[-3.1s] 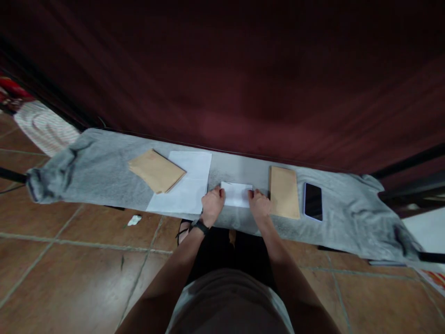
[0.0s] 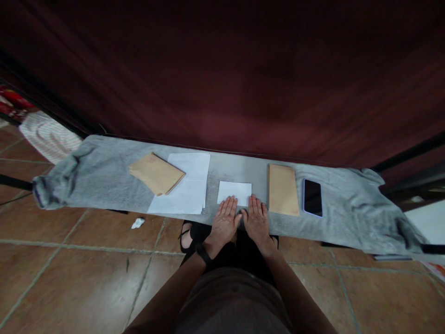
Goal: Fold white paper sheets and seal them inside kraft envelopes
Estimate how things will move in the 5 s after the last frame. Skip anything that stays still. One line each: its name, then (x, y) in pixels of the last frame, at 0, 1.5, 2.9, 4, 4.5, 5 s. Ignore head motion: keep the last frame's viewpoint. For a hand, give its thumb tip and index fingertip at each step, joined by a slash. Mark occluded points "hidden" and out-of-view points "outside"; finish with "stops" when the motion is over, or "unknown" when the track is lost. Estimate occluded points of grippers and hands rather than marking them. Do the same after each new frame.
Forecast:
folded white paper: (234, 194) (234, 194) (234, 194) (234, 194) (234, 194) (233, 183)
left hand: (238, 215)/(237, 201) (247, 206)/(242, 192) (244, 200)/(241, 188) (236, 200)/(232, 185) (236, 199)/(231, 185) (229, 194)/(220, 177)
right hand: (243, 211)/(249, 198) (246, 217)/(246, 205) (243, 197)/(242, 185) (246, 193)/(247, 183) (246, 188)/(245, 182) (246, 180)/(245, 180)

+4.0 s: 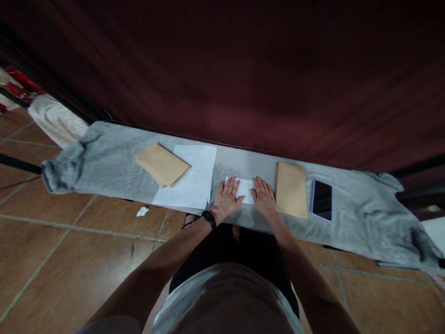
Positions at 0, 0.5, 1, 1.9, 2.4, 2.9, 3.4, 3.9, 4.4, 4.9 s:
folded white paper: (242, 190) (242, 190) (240, 179) (240, 195) stops
left hand: (243, 197)/(239, 182) (243, 196)/(238, 182) (236, 191)/(228, 173) (237, 214)/(239, 200) (251, 208)/(251, 194) (238, 198)/(235, 184) (237, 198)/(234, 185) (241, 197)/(240, 184) (255, 201)/(257, 189) (234, 201)/(230, 188)
right hand: (253, 191)/(254, 180) (253, 186)/(253, 179) (255, 177)/(253, 177) (247, 213)/(243, 200) (240, 217)/(241, 202) (245, 214)/(252, 201) (242, 200)/(246, 189) (249, 206)/(253, 193) (248, 217)/(249, 206) (250, 217)/(248, 205)

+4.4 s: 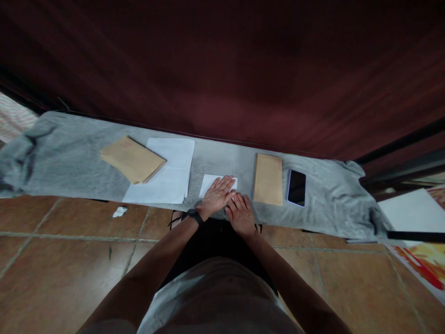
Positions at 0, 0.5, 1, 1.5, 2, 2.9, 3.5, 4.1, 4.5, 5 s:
left hand: (233, 194)/(235, 182) (212, 195)/(207, 182) (222, 197)/(221, 185) (215, 191)/(213, 179) (225, 196)/(227, 184) (218, 211)/(219, 195) (224, 213)/(225, 197) (227, 195)/(229, 183) (220, 212)/(227, 197) (217, 221)/(222, 205)
right hand: (227, 210)/(227, 199) (228, 210)/(226, 198) (229, 206)/(228, 196) (225, 195)/(230, 183) (227, 196)/(230, 183) (225, 196)/(230, 184) (226, 215)/(227, 200) (224, 215)/(228, 201) (224, 215)/(227, 201) (216, 204)/(211, 194)

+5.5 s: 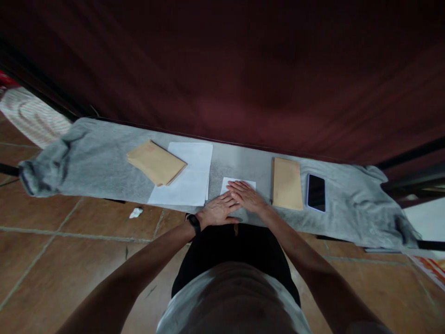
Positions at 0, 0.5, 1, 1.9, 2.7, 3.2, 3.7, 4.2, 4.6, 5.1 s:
folded white paper: (238, 191) (238, 191) (238, 191) (238, 191) (257, 169) (244, 195) (243, 197) (246, 192) (250, 193) (246, 191)
left hand: (238, 223)/(243, 207) (239, 222)/(243, 206) (238, 216)/(243, 199) (236, 192)/(232, 178) (238, 175)/(241, 174) (225, 205)/(238, 200) (222, 208)/(235, 201) (230, 203)/(234, 187) (235, 202)/(229, 187) (228, 189)/(228, 171)
right hand: (233, 194)/(227, 189) (234, 190)/(230, 181) (246, 207)/(250, 192) (248, 209)/(252, 194) (261, 203)/(267, 187) (249, 218)/(250, 202) (249, 218)/(255, 203) (248, 203)/(242, 193) (258, 197)/(254, 194) (259, 203)/(261, 196)

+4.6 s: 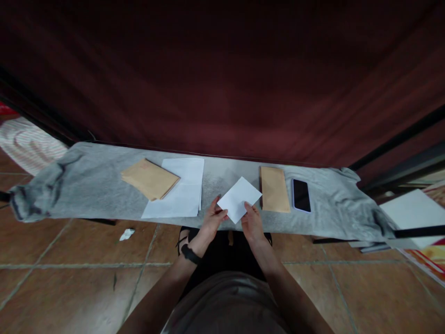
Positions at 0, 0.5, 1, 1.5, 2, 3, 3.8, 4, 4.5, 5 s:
left hand: (227, 209)/(220, 196) (219, 198)/(218, 182) (235, 214)/(236, 201) (231, 213)/(233, 200) (231, 210)/(230, 197) (236, 227)/(233, 207) (234, 207)/(229, 194) (234, 208)/(228, 194) (231, 209)/(231, 195) (236, 210)/(231, 194)
right hand: (246, 202)/(243, 200) (249, 209)/(251, 202) (251, 211)/(251, 203) (234, 211)/(233, 201) (233, 204)/(234, 194) (238, 207)/(243, 194) (238, 206)/(244, 194) (239, 206)/(247, 194) (230, 215)/(233, 202) (244, 222)/(248, 208)

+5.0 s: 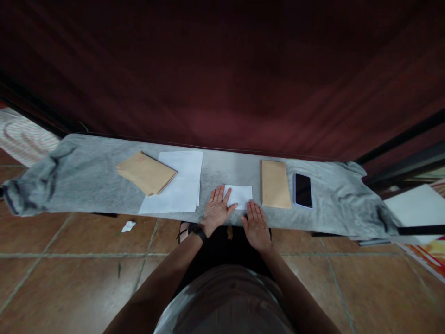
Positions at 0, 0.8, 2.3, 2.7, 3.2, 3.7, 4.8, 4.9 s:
folded white paper: (236, 197) (236, 197) (236, 197) (235, 195) (235, 196) (235, 197) (242, 191) (244, 184)
left hand: (235, 205)/(230, 189) (235, 205)/(230, 189) (221, 210)/(231, 206) (223, 194)/(223, 195) (221, 198)/(220, 187) (219, 197)/(220, 186) (224, 189)/(225, 188) (223, 186)/(225, 187)
right hand: (243, 218)/(248, 204) (239, 201)/(241, 189) (240, 211)/(240, 198) (249, 198)/(246, 195) (247, 192)/(251, 181) (233, 205)/(237, 192) (254, 197)/(266, 183) (257, 192)/(268, 177)

